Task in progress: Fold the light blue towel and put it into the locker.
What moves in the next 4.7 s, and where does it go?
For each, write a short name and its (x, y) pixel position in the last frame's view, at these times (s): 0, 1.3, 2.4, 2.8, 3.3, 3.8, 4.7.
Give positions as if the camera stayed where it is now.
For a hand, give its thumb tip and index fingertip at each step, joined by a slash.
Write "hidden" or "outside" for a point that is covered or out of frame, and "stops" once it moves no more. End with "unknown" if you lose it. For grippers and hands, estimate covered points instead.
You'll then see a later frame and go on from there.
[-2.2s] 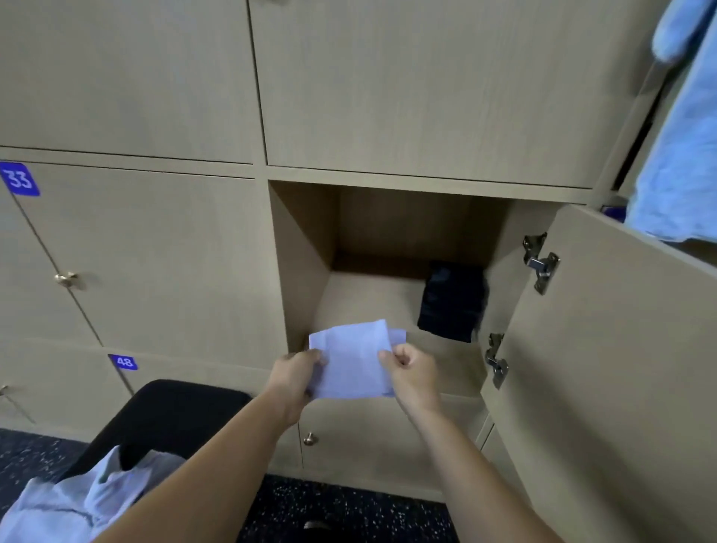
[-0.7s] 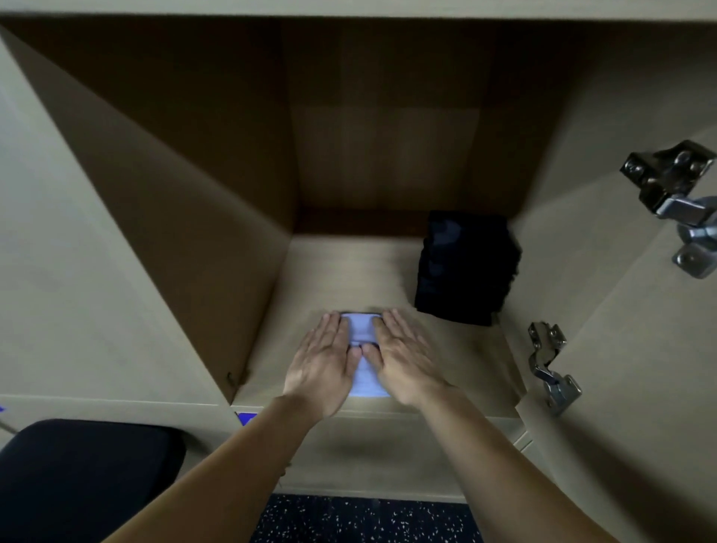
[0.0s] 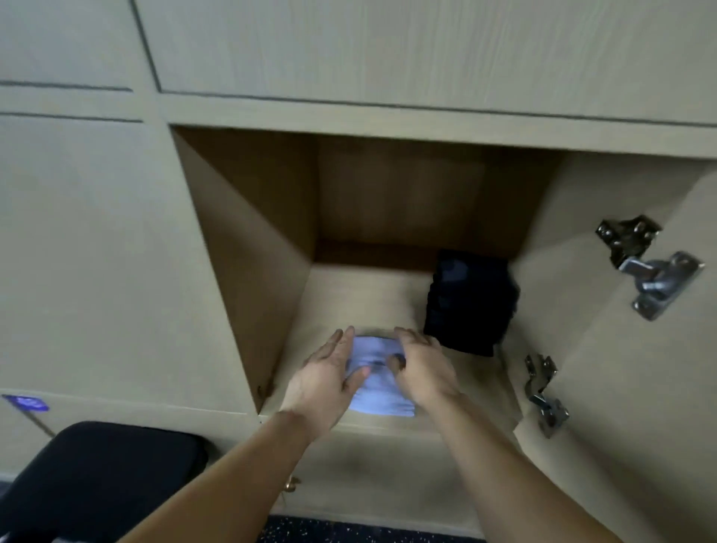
right hand: (389, 352)/(395, 326) outside outside outside unknown

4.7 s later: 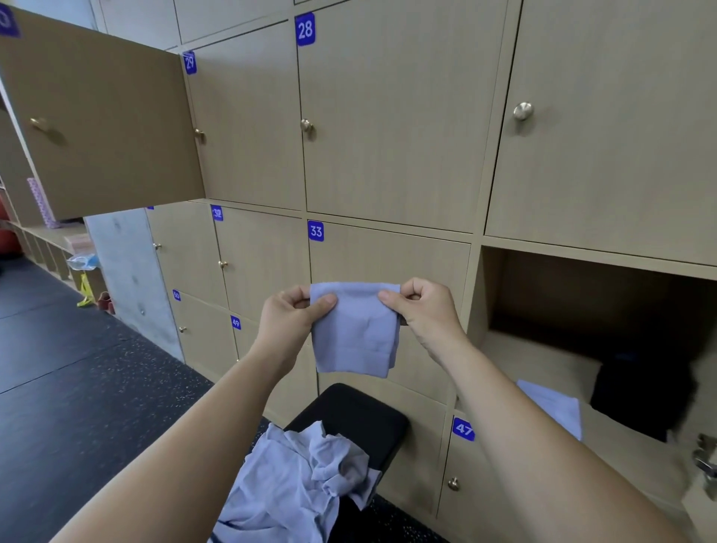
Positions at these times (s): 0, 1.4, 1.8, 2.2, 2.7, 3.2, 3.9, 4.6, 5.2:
light blue towel: (355, 327) (425, 375) (446, 392) (509, 433) (554, 425) (552, 402) (550, 407) (548, 412) (549, 404)
left hand: (332, 299)/(330, 299) (394, 339)/(388, 362) (429, 371)/(408, 400) (479, 426)/(485, 424) (525, 421)/(535, 422) (536, 393)/(536, 390) (532, 394)/(532, 388) (543, 405)/(529, 384) (508, 360)/(494, 331)
right hand: (379, 294)/(398, 303) (455, 340)/(469, 376) (472, 358)/(488, 390) (534, 438)/(567, 460) (579, 433)/(589, 443) (573, 405)/(577, 408) (576, 406)/(582, 407) (552, 409)/(573, 396) (569, 381)/(583, 357)

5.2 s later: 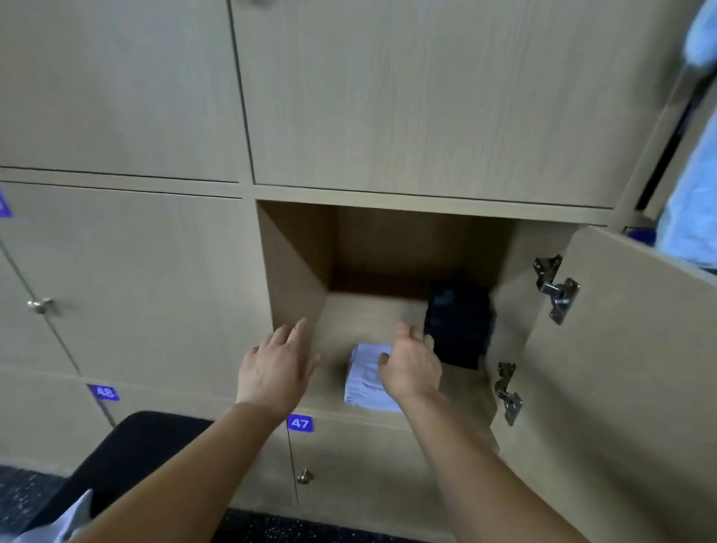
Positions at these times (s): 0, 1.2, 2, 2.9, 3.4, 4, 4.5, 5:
light blue towel: hidden outside outside outside outside outside (42, 436) (151, 435)
left hand: (317, 347)/(302, 311) outside outside outside outside outside outside (152, 329)/(143, 395)
right hand: (387, 350)/(400, 318) outside outside outside outside (38, 347)/(53, 362) (92, 414)/(105, 400) (187, 399)/(194, 393)

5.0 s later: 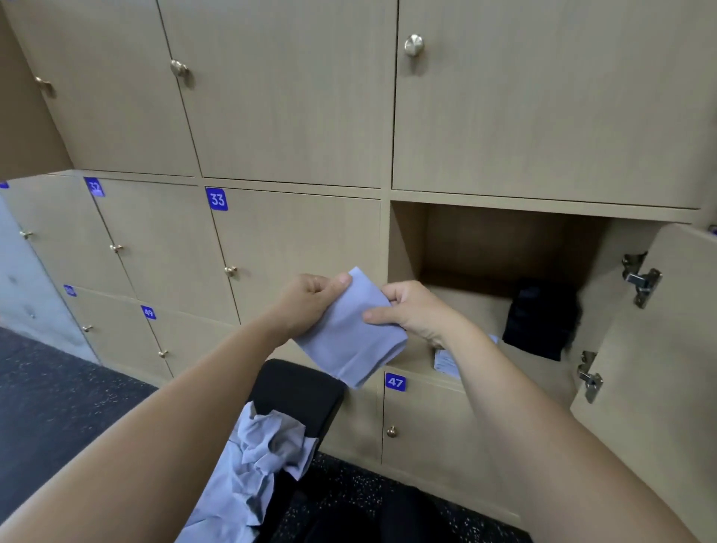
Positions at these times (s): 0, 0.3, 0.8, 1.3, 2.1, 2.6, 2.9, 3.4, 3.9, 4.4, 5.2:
light blue towel: (350, 330) (387, 315) (434, 340) (469, 338) stops
left hand: (348, 273)/(336, 313) (361, 272)/(354, 300) (427, 316)/(405, 327) (444, 334)/(438, 345) (450, 331)/(445, 337) (464, 336)/(457, 319) (462, 341)/(451, 323) (444, 321)/(437, 292) (338, 333)/(321, 299) (139, 516)/(120, 477) (174, 491)/(159, 494)
right hand: (362, 317)/(365, 315) (409, 292)/(401, 309) (458, 321)/(466, 338) (487, 343)/(491, 351) (484, 343)/(484, 341) (465, 341)/(480, 328) (468, 343)/(481, 331) (473, 321)/(477, 306) (395, 323)/(402, 301) (226, 467)/(232, 436) (208, 448)/(209, 439)

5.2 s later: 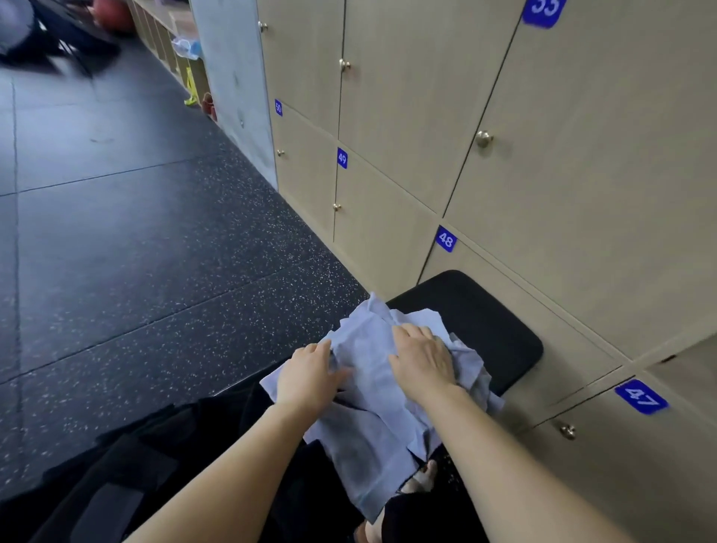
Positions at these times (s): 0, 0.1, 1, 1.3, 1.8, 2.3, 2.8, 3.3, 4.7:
light blue towel: (375, 364) (373, 361) (391, 316) (498, 219) hidden hidden hidden outside outside
left hand: (348, 366)/(331, 356) (352, 361)/(331, 354) (353, 286)/(349, 279) (472, 119)/(469, 134) unknown
right hand: (393, 345)/(393, 332) (391, 340)/(392, 330) (427, 283)/(420, 291) (563, 186)/(568, 199) outside outside outside outside outside

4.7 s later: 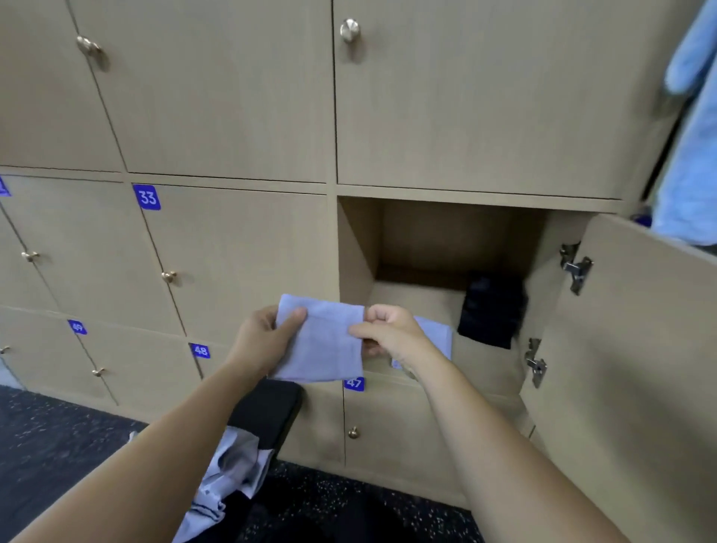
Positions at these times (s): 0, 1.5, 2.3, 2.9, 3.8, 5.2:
light blue towel: (320, 338) (423, 338) (422, 345) (420, 344) (422, 336) (422, 336)
left hand: (302, 307)/(302, 330) (405, 332)/(407, 331) (421, 323)/(410, 313) (412, 323)/(403, 307) (219, 398)/(198, 354) (192, 431)/(205, 426)
right hand: (349, 332)/(363, 330) (440, 339)/(442, 337) (430, 332)/(439, 315) (426, 327)/(439, 313) (287, 371)/(294, 327) (220, 426)/(226, 430)

